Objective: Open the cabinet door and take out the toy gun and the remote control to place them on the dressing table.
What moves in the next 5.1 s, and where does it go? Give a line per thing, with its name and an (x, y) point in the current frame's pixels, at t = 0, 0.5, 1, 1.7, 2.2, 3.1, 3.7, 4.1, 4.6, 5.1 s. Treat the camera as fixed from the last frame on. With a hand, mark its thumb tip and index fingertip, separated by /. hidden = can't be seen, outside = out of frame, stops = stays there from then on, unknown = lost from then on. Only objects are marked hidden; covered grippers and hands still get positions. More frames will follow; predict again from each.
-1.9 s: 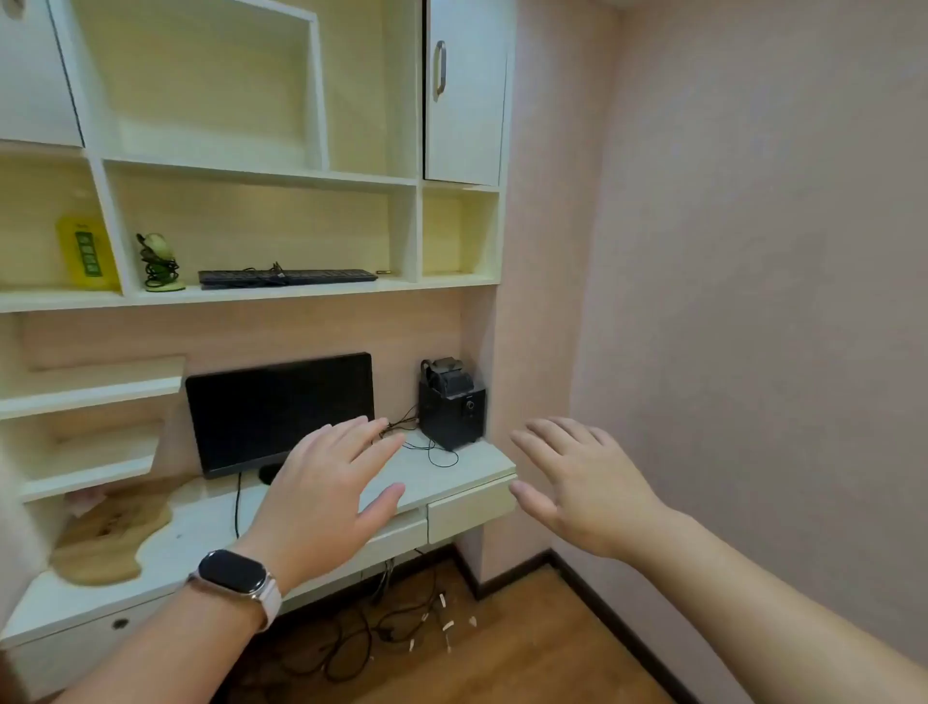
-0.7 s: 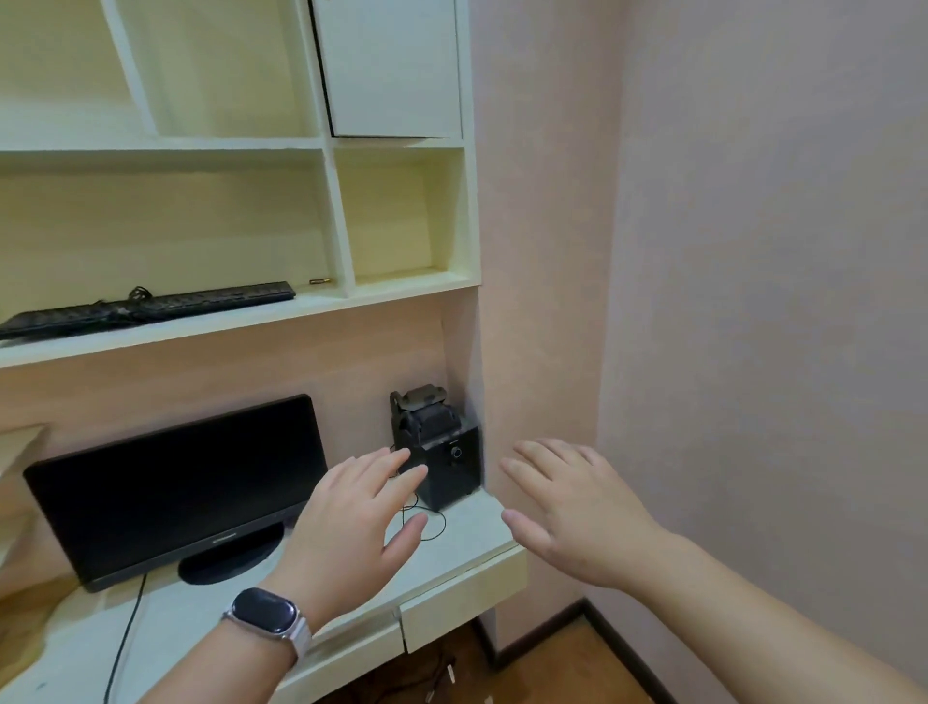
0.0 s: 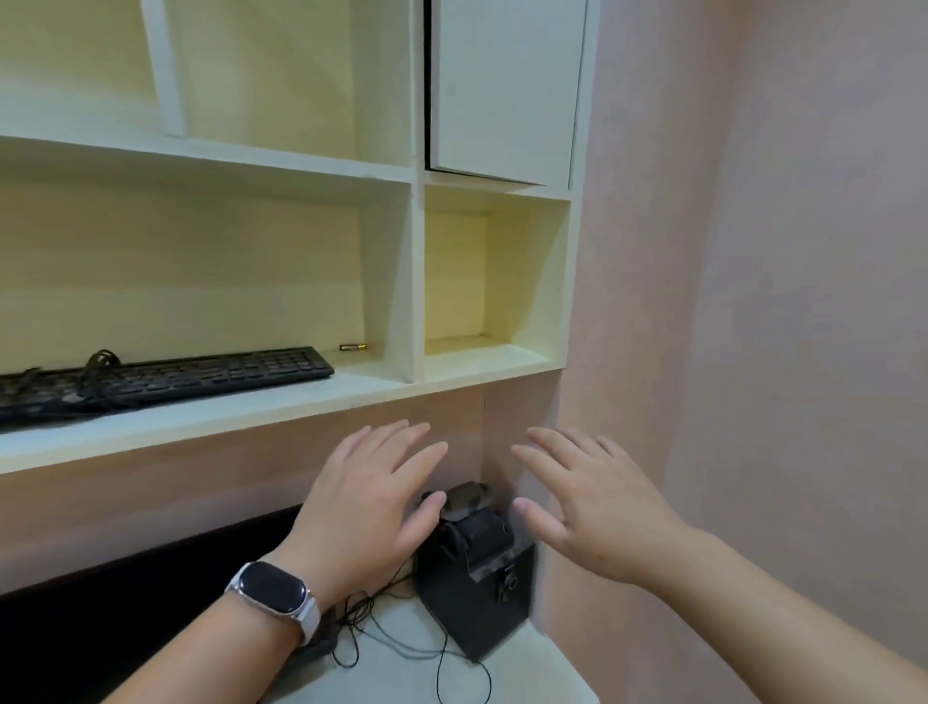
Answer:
white cabinet door with metal handle: (505, 65) (505, 65) (505, 65) outside outside outside (682, 26) stops
white and purple toy gun: hidden hidden hidden hidden (449, 128) (449, 128) (449, 128) (449, 128) (452, 124) (464, 100)
white remote with red face: hidden hidden hidden hidden (472, 162) (472, 162) (472, 162) (475, 162) (479, 163) (486, 134)
left hand: (434, 498)/(434, 453) (470, 307)/(465, 275) (439, 248)/(443, 219) (432, 249)/(442, 212) (449, 239)/(461, 203) (488, 241)/(499, 215) (502, 171)/(499, 158) (491, 163)/(483, 146) (474, 163)/(476, 171) (480, 130)/(480, 135)
right hand: (520, 501)/(523, 456) (536, 326)/(533, 297) (485, 209)/(477, 171) (447, 163)/(444, 132) (526, 152)/(524, 117) (704, 180)/(705, 161) (523, 156)/(522, 144) (484, 111)/(486, 104) (476, 147)/(492, 141) (493, 130)/(500, 139)

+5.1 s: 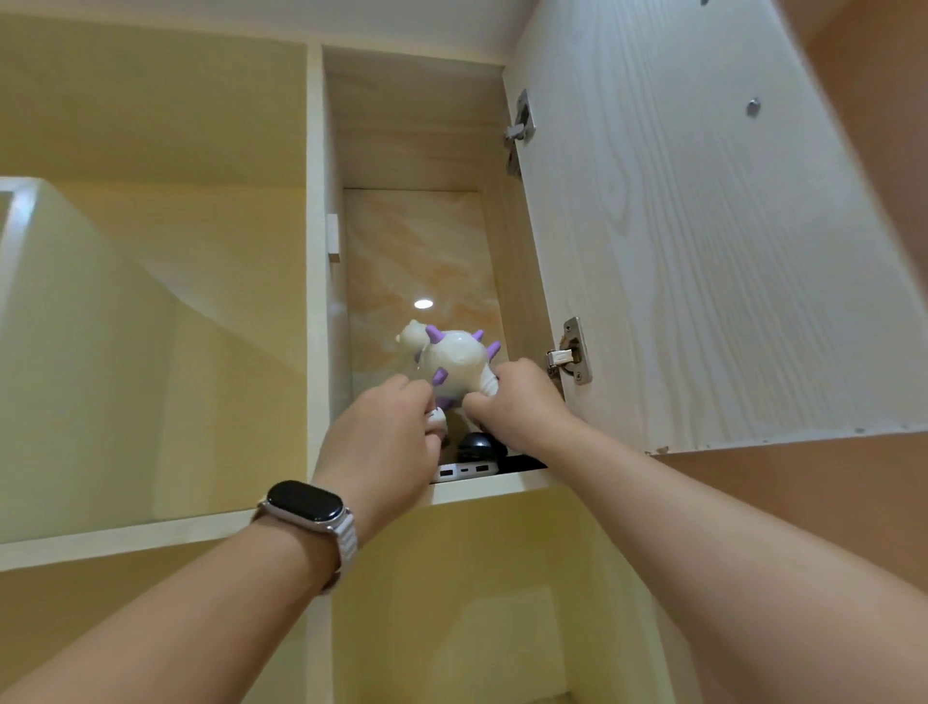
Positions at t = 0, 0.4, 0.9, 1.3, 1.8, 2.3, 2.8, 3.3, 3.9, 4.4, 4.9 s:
white and purple toy gun: (457, 366) (486, 318) (537, 368) (600, 514) outside hidden hidden hidden hidden hidden hidden
white remote with red face: (435, 421) (422, 398) (377, 478) outside outside hidden hidden hidden hidden hidden hidden
left hand: (430, 415)/(422, 425) (415, 416)/(390, 411) (341, 492)/(310, 500) outside outside unknown
right hand: (471, 401)/(483, 411) (495, 378)/(500, 367) (525, 438)/(523, 448) (546, 633)/(536, 670) outside unknown

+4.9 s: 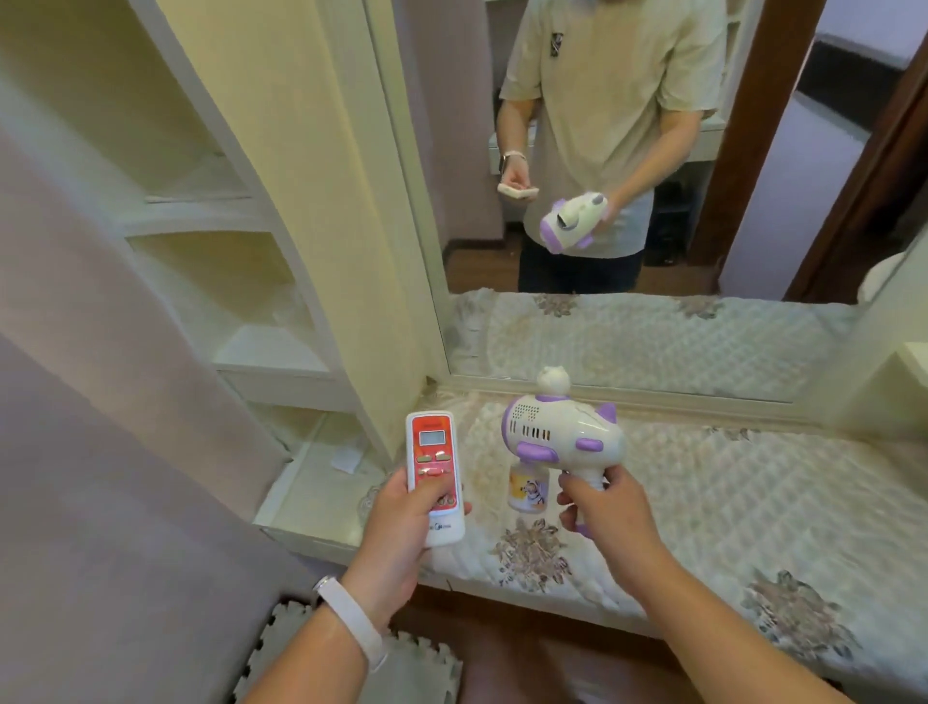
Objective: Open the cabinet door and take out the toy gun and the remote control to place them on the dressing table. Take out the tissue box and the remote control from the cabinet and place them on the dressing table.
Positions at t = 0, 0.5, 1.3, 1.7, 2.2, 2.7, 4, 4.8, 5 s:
white and purple toy gun: (563, 435) (553, 404) (505, 396) (504, 399) (507, 401) (507, 401) hidden hidden hidden
white remote with red face: (434, 476) (443, 438) (447, 419) (452, 419) (453, 425) (453, 425) hidden hidden hidden
left hand: (452, 478)/(453, 463) (459, 439)/(449, 429) (453, 425)/(449, 414) (455, 431)/(455, 414) (454, 451)/(445, 430) (465, 506)/(448, 486) unknown
right hand: (563, 479)/(570, 472) (558, 441)/(560, 439) (509, 431)/(507, 433) (511, 423)/(515, 429) (531, 441)/(535, 441) (520, 480)/(510, 462) unknown

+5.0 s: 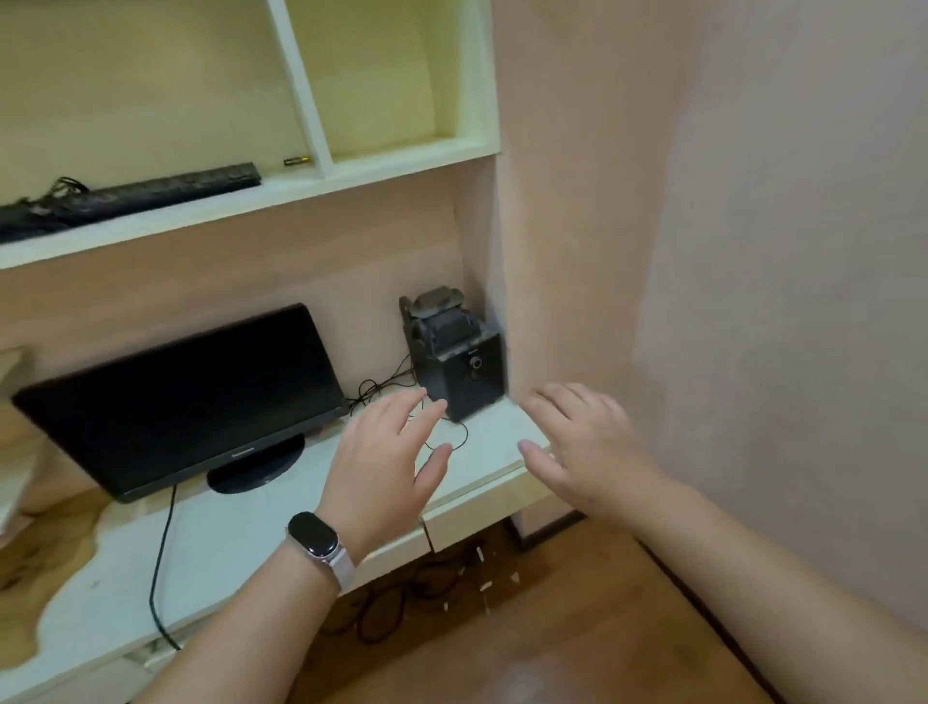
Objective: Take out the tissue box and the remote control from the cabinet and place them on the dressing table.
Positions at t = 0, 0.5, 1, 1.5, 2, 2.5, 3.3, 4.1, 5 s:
light blue tissue box: hidden outside outside outside outside outside outside (324, 45) (523, 272)
black TV remote: hidden outside outside outside outside outside outside (417, 45) (615, 293)
left hand: (447, 445)/(440, 406) (375, 260)/(369, 229) (328, 69)/(325, 33) outside outside outside outside (336, 78)/(334, 64) (515, 304)/(519, 289)
right hand: (527, 442)/(527, 409) (448, 256)/(454, 232) (396, 55)/(408, 27) outside outside outside outside (404, 91)/(405, 77) (566, 330)/(576, 308)

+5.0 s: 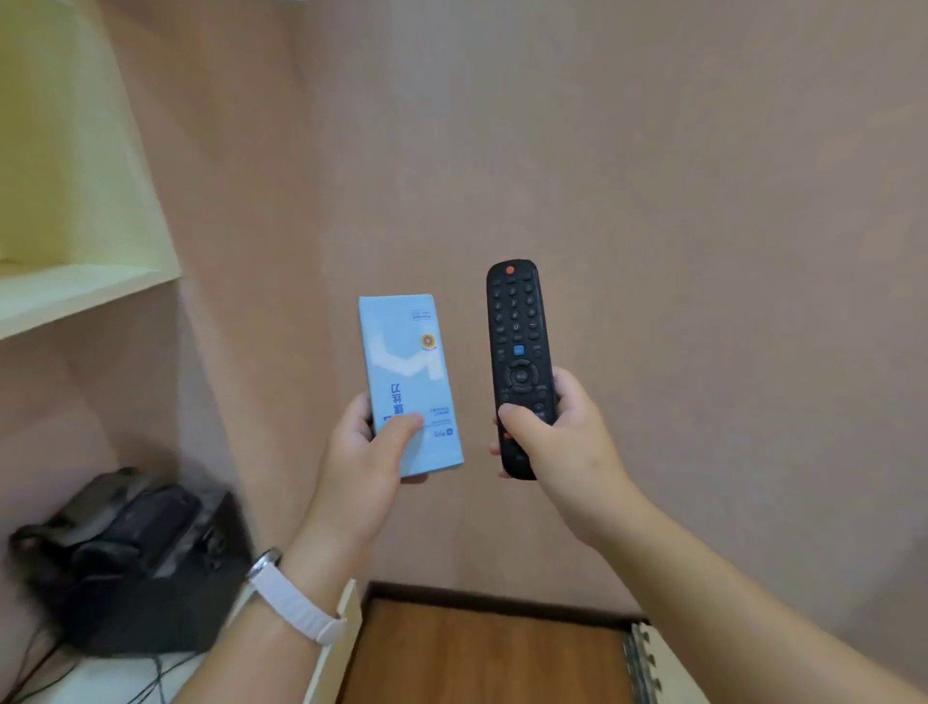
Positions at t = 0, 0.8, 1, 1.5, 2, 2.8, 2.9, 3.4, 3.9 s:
light blue tissue box: (410, 385) outside outside outside outside outside outside outside outside
black TV remote: (521, 369) outside outside outside hidden hidden hidden hidden outside
left hand: (412, 419)/(415, 402) outside outside outside outside unknown
right hand: (506, 413)/(506, 391) outside unknown

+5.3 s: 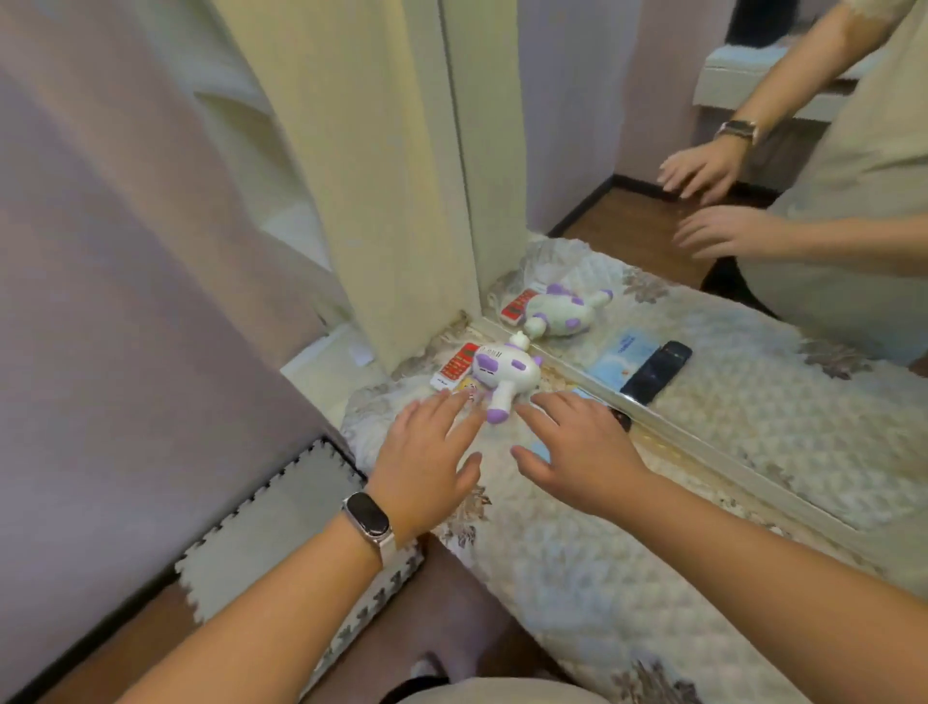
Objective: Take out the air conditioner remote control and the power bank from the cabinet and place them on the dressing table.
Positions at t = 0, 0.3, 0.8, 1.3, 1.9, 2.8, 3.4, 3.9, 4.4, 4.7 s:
left hand: (475, 458)/(477, 413) (329, 499)/(321, 453) outside outside unknown
right hand: (515, 452)/(527, 420) (377, 485)/(386, 440) outside outside outside unknown

